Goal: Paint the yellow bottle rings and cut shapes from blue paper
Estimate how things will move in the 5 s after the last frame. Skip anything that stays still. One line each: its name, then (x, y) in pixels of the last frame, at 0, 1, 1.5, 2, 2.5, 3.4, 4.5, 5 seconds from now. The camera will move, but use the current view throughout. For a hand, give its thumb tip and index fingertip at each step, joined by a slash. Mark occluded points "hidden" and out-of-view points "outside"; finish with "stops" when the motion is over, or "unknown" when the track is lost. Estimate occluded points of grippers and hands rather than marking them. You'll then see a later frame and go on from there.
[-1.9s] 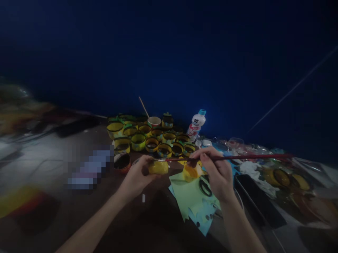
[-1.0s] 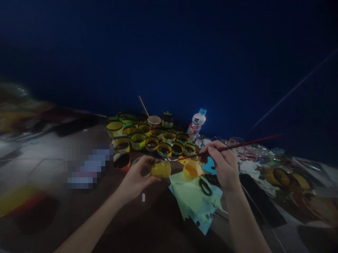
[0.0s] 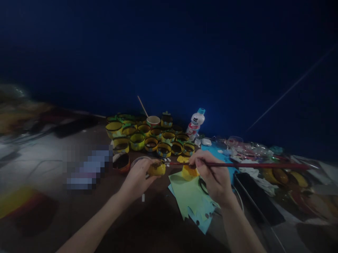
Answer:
yellow bottle ring: (157, 169) (161, 166) (164, 167) (161, 166) (162, 169) (161, 168) (162, 175) (161, 175)
long red paintbrush: (230, 165) (201, 162) (181, 171) (239, 161) (220, 155) (229, 155) stops
left hand: (158, 175)/(159, 163) (159, 175)/(152, 161) (162, 179)/(159, 157) (159, 173)/(157, 159) (158, 175)/(157, 161) (158, 177)/(157, 160) (161, 180)/(162, 164) (162, 180)/(164, 165)
right hand: (197, 159)/(191, 166) (191, 155)/(184, 149) (174, 175)/(172, 169) (219, 151)/(202, 144) (201, 152)/(194, 156) (214, 151)/(209, 154) (212, 155)/(208, 159) (212, 155)/(208, 161)

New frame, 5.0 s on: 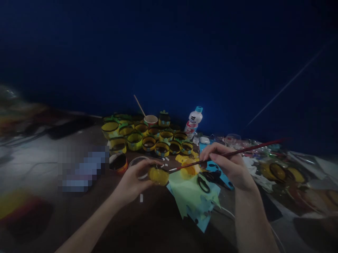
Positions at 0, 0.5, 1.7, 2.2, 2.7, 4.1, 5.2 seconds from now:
yellow bottle ring: (158, 176) (158, 167) (156, 166) (153, 161) (150, 155) (167, 181) (165, 178)
long red paintbrush: (224, 155) (233, 151) (230, 154) (242, 150) (221, 156) (224, 137) (164, 156)
red paper cup of dark paint: (118, 164) (118, 164) (118, 164) (118, 164) (118, 164) (118, 164) (118, 172)
left hand: (159, 181)/(161, 165) (156, 175)/(155, 157) (150, 164)/(152, 156) (146, 156)/(150, 155) (146, 154)/(157, 158) (162, 186)/(170, 175) (126, 175)/(118, 164)
right hand: (209, 154)/(206, 160) (227, 146)/(221, 150) (214, 150)/(209, 158) (221, 144)/(214, 146) (199, 159)/(196, 161) (208, 132)/(203, 136) (144, 162)/(141, 165)

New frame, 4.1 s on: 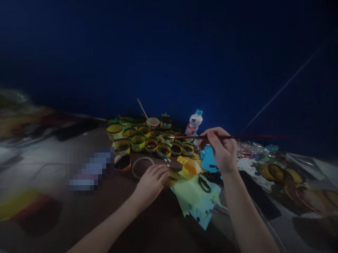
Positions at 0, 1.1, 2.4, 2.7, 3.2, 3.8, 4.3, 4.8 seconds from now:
long red paintbrush: (222, 137) (168, 155) (219, 165) (219, 203) (222, 188) (225, 188) (209, 169) (218, 188)
red paper cup of dark paint: (123, 164) (123, 171) (152, 187) (151, 187) (151, 189) (151, 192) (148, 195) (146, 191)
left hand: (165, 185)/(173, 174) (131, 174)/(124, 163) (152, 199)/(154, 172) (158, 203)/(157, 175) (156, 205)/(156, 175) (150, 199)/(155, 176) (153, 198)/(150, 176) (154, 203)/(149, 171)
right hand: (208, 132)/(203, 136) (149, 160)/(147, 164) (182, 169)/(182, 179) (175, 192)/(171, 194) (187, 185)/(179, 188) (173, 187)/(173, 196) (178, 174)/(176, 187) (177, 191)/(173, 196)

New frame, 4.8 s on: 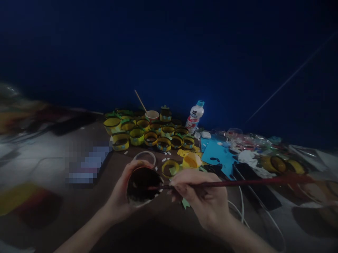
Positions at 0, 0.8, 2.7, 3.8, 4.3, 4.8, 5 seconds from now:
long red paintbrush: (222, 183) (188, 216) (209, 194) (199, 158) (230, 171) (217, 169) (204, 165)
red paper cup of dark paint: (143, 186) (151, 184) hidden (147, 183) stops
right hand: (176, 186)/(172, 192) (169, 200)/(167, 202) (169, 182)/(164, 190) (180, 160)/(175, 169) (194, 172)/(187, 178) (184, 174)/(178, 182) (183, 167)/(176, 176)

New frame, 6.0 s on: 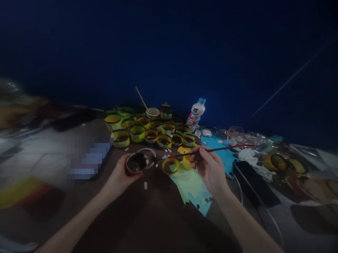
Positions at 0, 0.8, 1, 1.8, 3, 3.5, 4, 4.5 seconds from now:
long red paintbrush: (201, 152) (214, 164) (211, 167) (215, 158) (199, 207) (219, 162) (212, 155) (222, 152)
red paper cup of dark paint: (136, 165) (147, 175) (148, 175) (149, 175) (148, 170) (141, 163) (137, 158) (134, 158)
left hand: (142, 171)/(134, 155) (147, 187)/(149, 162) (148, 187)/(151, 162) (149, 187)/(150, 161) (155, 180)/(154, 160) (145, 173)/(141, 158) (136, 166)/(121, 146) (172, 182)/(177, 159)
right hand: (199, 149)/(195, 151) (185, 169)/(175, 168) (187, 171)/(177, 174) (196, 160)/(188, 162) (178, 191)/(167, 191) (203, 160)/(196, 157) (208, 157)/(204, 155) (217, 153)/(214, 151)

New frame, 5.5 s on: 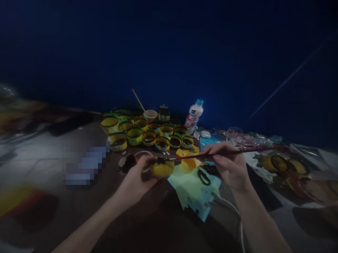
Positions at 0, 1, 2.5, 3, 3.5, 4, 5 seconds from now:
yellow bottle ring: (162, 169) (160, 169) (169, 171) (160, 171) (161, 173) (161, 176) (168, 179)
long red paintbrush: (214, 155) (210, 152) (188, 176) (238, 166) (219, 162) (219, 161) (194, 182)
left hand: (158, 175)/(157, 160) (155, 176)/(154, 161) (164, 183)/(159, 156) (159, 178)/(156, 163) (159, 180)/(155, 164) (159, 181)/(156, 165) (162, 187)/(160, 166)
right hand: (214, 156)/(213, 154) (213, 150)/(211, 150) (177, 179)/(176, 171) (225, 160)/(210, 154) (213, 159)/(208, 161) (211, 159)/(208, 160) (177, 184)/(178, 168)

